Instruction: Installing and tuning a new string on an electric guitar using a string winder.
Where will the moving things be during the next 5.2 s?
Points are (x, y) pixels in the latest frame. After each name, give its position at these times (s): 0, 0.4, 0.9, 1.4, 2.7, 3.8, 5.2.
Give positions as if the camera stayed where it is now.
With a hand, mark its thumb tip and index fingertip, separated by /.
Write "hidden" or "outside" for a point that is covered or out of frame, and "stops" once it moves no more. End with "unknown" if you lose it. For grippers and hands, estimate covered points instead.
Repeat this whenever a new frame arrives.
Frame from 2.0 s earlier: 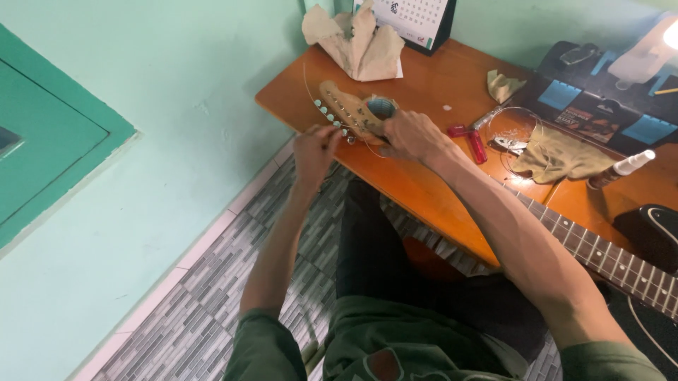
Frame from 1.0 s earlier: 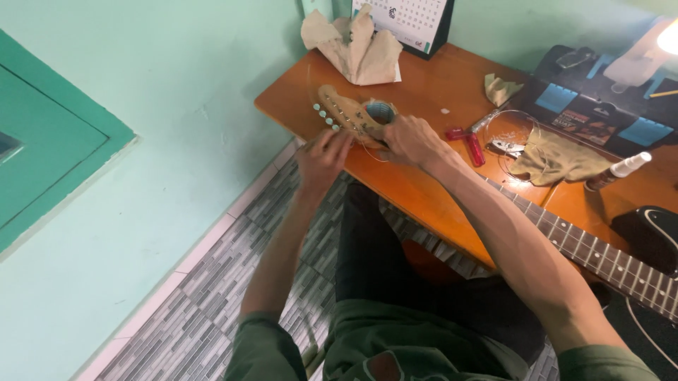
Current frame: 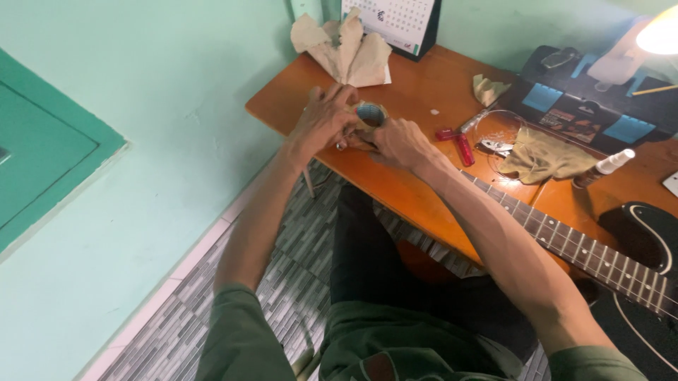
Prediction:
left hand: (344, 143)/(341, 133) (318, 109)/(307, 115) (311, 130)/(306, 148) (329, 150)/(327, 146) (337, 143)/(331, 139) (334, 136)/(337, 146) (334, 140)/(330, 139)
right hand: (364, 150)/(387, 149) (372, 152)/(376, 140) (370, 152)/(388, 147) (370, 155)/(385, 147) (369, 161)/(381, 144) (369, 162)/(384, 145) (362, 162)/(389, 144)

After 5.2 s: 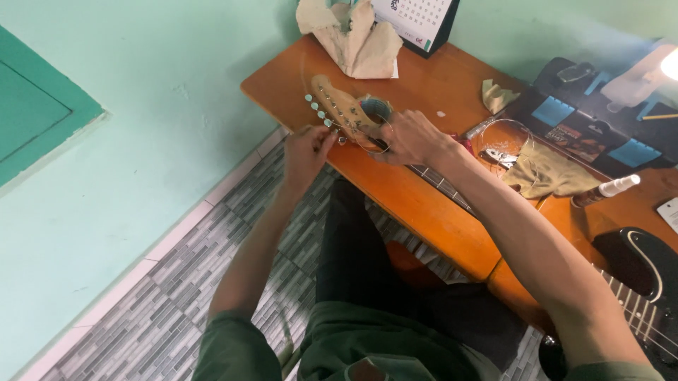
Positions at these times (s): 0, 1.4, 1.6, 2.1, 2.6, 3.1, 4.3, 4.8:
right hand: (364, 161)/(393, 145) (362, 157)/(394, 146) (364, 157)/(395, 146) (363, 162)/(393, 146) (366, 161)/(395, 147) (364, 158)/(397, 146) (378, 136)/(373, 132) (377, 156)/(380, 151)

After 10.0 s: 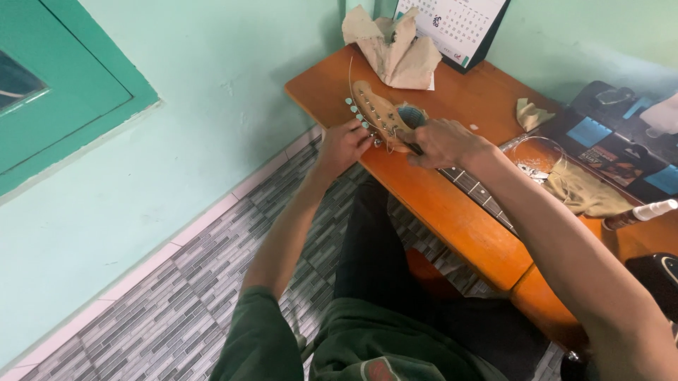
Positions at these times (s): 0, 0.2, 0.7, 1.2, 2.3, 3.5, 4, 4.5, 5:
right hand: (402, 163)/(421, 159) (408, 164)/(424, 161) (405, 160)/(422, 158) (403, 161)/(424, 154) (398, 167)/(421, 156) (400, 160)/(411, 150) (392, 161)/(419, 152) (397, 158)/(414, 151) (401, 159)/(408, 147)

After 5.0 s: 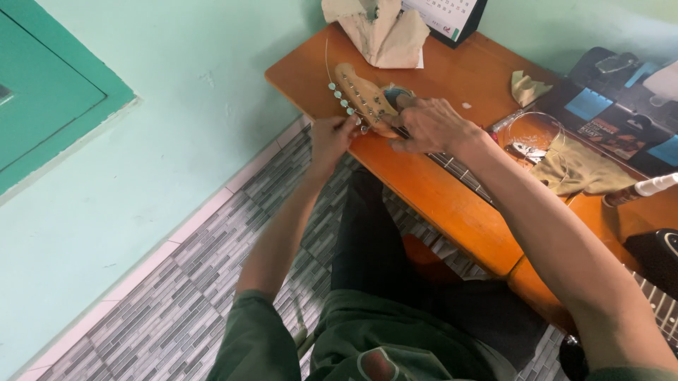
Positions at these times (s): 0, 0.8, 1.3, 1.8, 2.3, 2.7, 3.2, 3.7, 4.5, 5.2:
left hand: (357, 115)/(356, 132) (357, 116)/(356, 131) (349, 127)/(356, 119) (357, 113)/(358, 123) (358, 128)/(355, 121) (358, 120)/(353, 126) (355, 126)/(357, 118) (356, 111)/(354, 116) (362, 125)/(360, 118) (363, 121)/(358, 122)
right hand: (389, 146)/(396, 133) (387, 148)/(402, 134) (387, 145)/(400, 136) (388, 145)/(411, 134) (397, 142)/(388, 125) (388, 149)/(411, 135) (389, 151)/(416, 138) (385, 147)/(417, 136) (385, 116)/(398, 100) (381, 115)/(390, 101)

